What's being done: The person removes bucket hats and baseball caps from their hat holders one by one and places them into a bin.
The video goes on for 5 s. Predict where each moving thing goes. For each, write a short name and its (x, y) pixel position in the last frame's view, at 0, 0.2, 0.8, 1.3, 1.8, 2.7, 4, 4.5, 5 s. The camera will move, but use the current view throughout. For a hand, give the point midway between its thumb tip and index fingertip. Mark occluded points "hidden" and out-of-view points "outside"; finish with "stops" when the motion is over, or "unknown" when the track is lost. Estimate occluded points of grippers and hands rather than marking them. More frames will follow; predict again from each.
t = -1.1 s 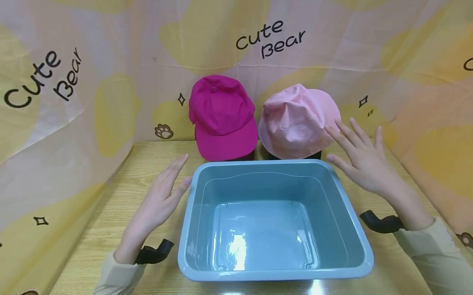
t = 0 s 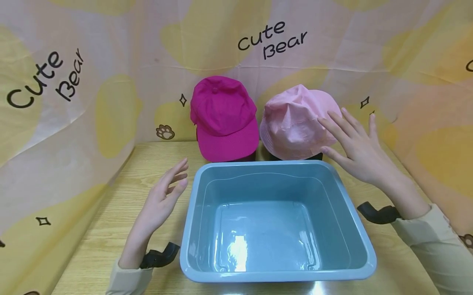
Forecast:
left hand: (183, 170) (186, 171) (189, 177) (188, 179) (188, 182) (190, 185) stops

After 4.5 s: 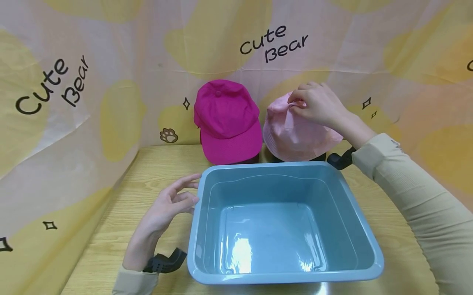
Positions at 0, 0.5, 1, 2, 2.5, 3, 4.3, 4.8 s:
light pink bucket hat: (300, 128) (302, 129) (302, 128) (306, 125) (308, 121) (311, 122) (318, 134) (315, 147)
right hand: (289, 105) (294, 105) (298, 102) (311, 88) (319, 78) (323, 77) (331, 82) (330, 93)

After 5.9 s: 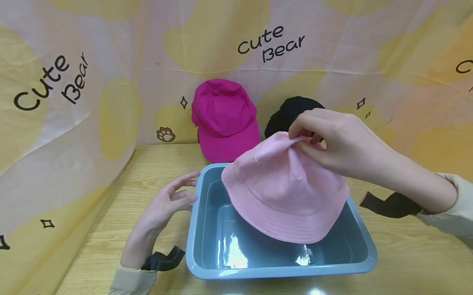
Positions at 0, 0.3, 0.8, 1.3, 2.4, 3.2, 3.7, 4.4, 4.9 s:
light pink bucket hat: (287, 188) (283, 194) (270, 209) (267, 215) (268, 223) (266, 229) stops
right hand: (294, 144) (289, 164) (283, 191) (286, 203) (278, 187) (271, 198) (268, 203) (261, 208) (262, 217)

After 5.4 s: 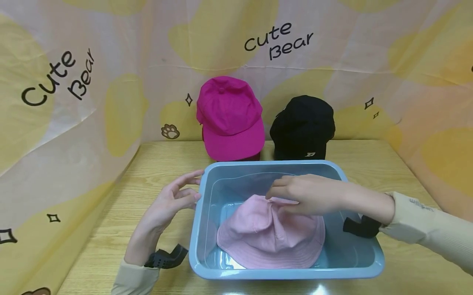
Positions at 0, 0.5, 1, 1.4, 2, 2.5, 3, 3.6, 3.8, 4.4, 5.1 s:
right hand: (271, 207) (282, 195) (291, 183) (296, 169) (306, 151) (309, 136) (310, 127) (311, 122) (312, 120) (311, 119) (314, 116)

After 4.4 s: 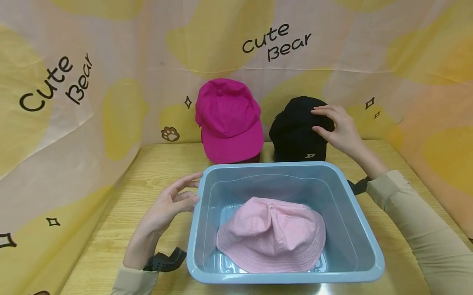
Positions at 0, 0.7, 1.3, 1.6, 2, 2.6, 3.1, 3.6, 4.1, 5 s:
black baseball cap: (301, 129) (300, 130) (301, 129) (303, 128) (303, 128) (302, 125) (306, 124) (308, 121) (310, 120) (312, 117)
right hand: (310, 121) (313, 117) (316, 107) (316, 103) (316, 96) (311, 92) (319, 92) (325, 86) (327, 84) (334, 79)

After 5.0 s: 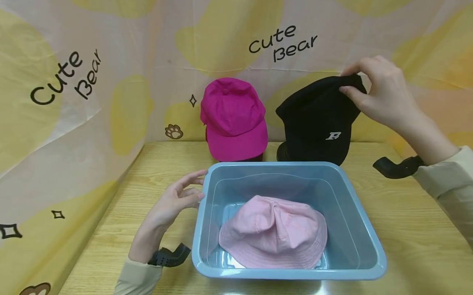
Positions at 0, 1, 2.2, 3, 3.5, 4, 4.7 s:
black baseball cap: (319, 120) (326, 116) (337, 112) (331, 128) (325, 140) (316, 152) (297, 173)
right hand: (342, 82) (346, 75) (370, 53) (354, 79) (342, 91) (340, 100) (311, 127)

